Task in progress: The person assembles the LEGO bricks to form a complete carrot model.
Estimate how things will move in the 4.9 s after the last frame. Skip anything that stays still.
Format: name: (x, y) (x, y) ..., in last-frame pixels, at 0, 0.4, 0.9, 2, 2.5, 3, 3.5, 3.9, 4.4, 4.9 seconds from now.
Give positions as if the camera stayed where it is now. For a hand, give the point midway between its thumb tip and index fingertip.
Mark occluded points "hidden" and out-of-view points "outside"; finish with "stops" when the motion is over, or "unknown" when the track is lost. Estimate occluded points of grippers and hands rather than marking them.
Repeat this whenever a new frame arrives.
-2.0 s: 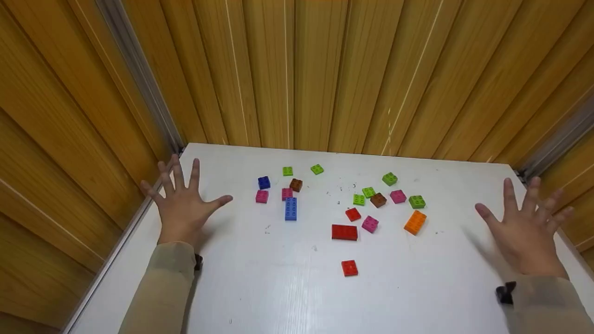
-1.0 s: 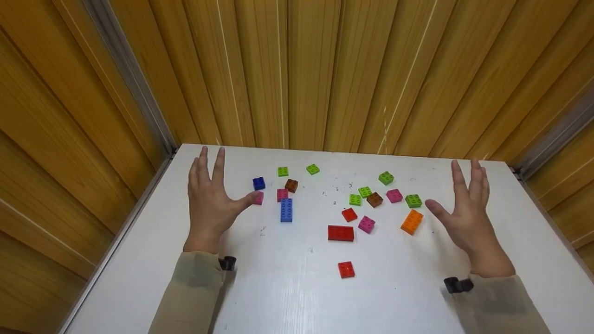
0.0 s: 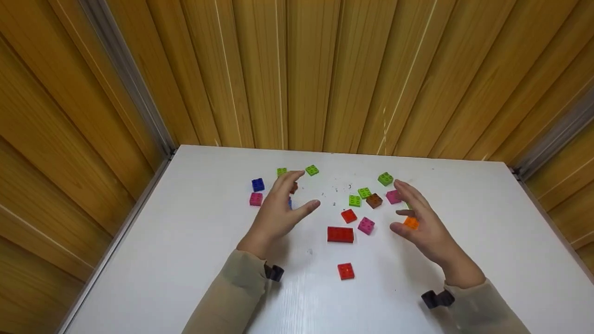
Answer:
long red brick: (341, 235) (341, 235) (341, 235) (341, 234) (339, 234) (343, 232) (344, 235) (347, 237) (348, 248) (349, 260)
left hand: (318, 189) (328, 207) (334, 224) (337, 236) (338, 237) (338, 237) (342, 238) (343, 241) (345, 251) (345, 264)
right hand: (396, 205) (381, 217) (365, 245) (356, 273) (356, 272) (355, 270) (363, 246) (364, 244) (364, 254) (364, 267)

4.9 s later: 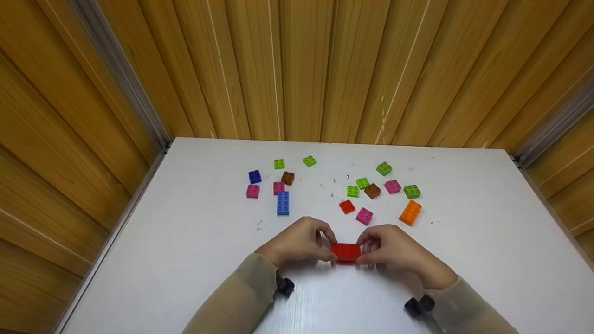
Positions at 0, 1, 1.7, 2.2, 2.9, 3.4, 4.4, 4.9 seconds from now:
long light blue brick: (283, 203) (283, 203) (283, 203) (283, 203) (283, 203) (283, 201) (298, 200) (316, 211)
left hand: (343, 256) (345, 257) (346, 259) (346, 260) (335, 233) (291, 207) (302, 208) (319, 218)

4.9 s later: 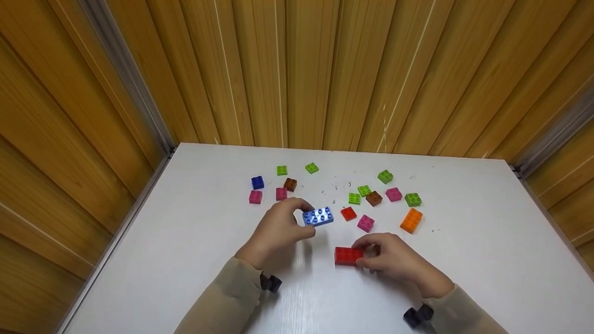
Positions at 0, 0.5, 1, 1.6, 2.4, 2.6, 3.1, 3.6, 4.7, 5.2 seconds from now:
long light blue brick: (318, 217) (329, 230) (335, 239) (336, 244) stops
left hand: (321, 224) (332, 236) (337, 244) (338, 249) (345, 249) stops
right hand: (358, 259) (358, 256) (356, 254) (357, 252) (356, 252) (356, 251) (357, 252) (357, 252) (356, 252) (397, 220)

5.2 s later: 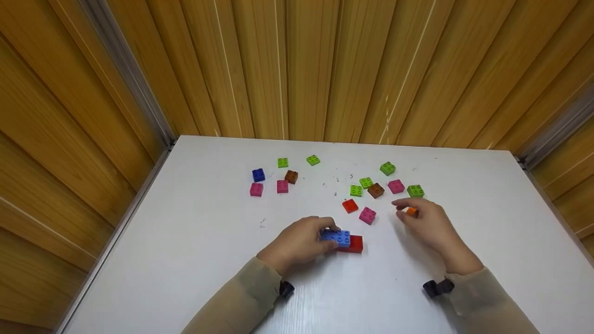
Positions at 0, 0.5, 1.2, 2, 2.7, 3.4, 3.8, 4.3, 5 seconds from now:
long orange brick: (412, 212) (414, 213) (407, 215) (389, 217) (367, 235) stops
right hand: (399, 212) (421, 212) (418, 221) (398, 221) (377, 239) (371, 242) (367, 238) stops

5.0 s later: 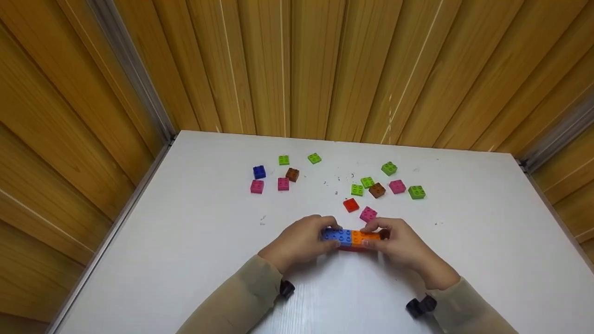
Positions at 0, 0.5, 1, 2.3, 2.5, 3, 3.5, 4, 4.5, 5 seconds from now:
pink square brick: (256, 186) (256, 186) (256, 186) (257, 186) (257, 186) (257, 188) (262, 184) (280, 185) (304, 199) (322, 216)
left hand: (347, 241) (347, 242) (345, 241) (262, 185) (262, 186) (262, 187) (268, 185) (287, 188) (313, 203) (332, 219)

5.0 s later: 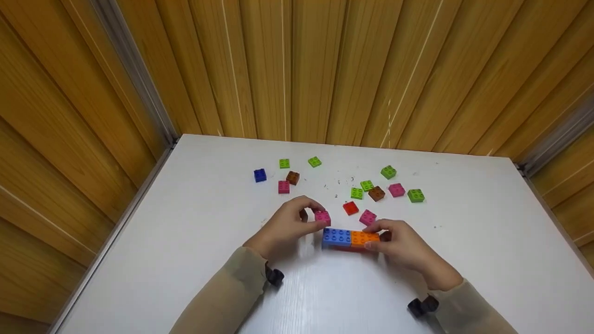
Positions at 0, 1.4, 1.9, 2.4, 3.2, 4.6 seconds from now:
pink square brick: (322, 218) (331, 230) stops
left hand: (332, 221) (341, 230) (343, 235) (341, 233) (341, 234) (342, 238)

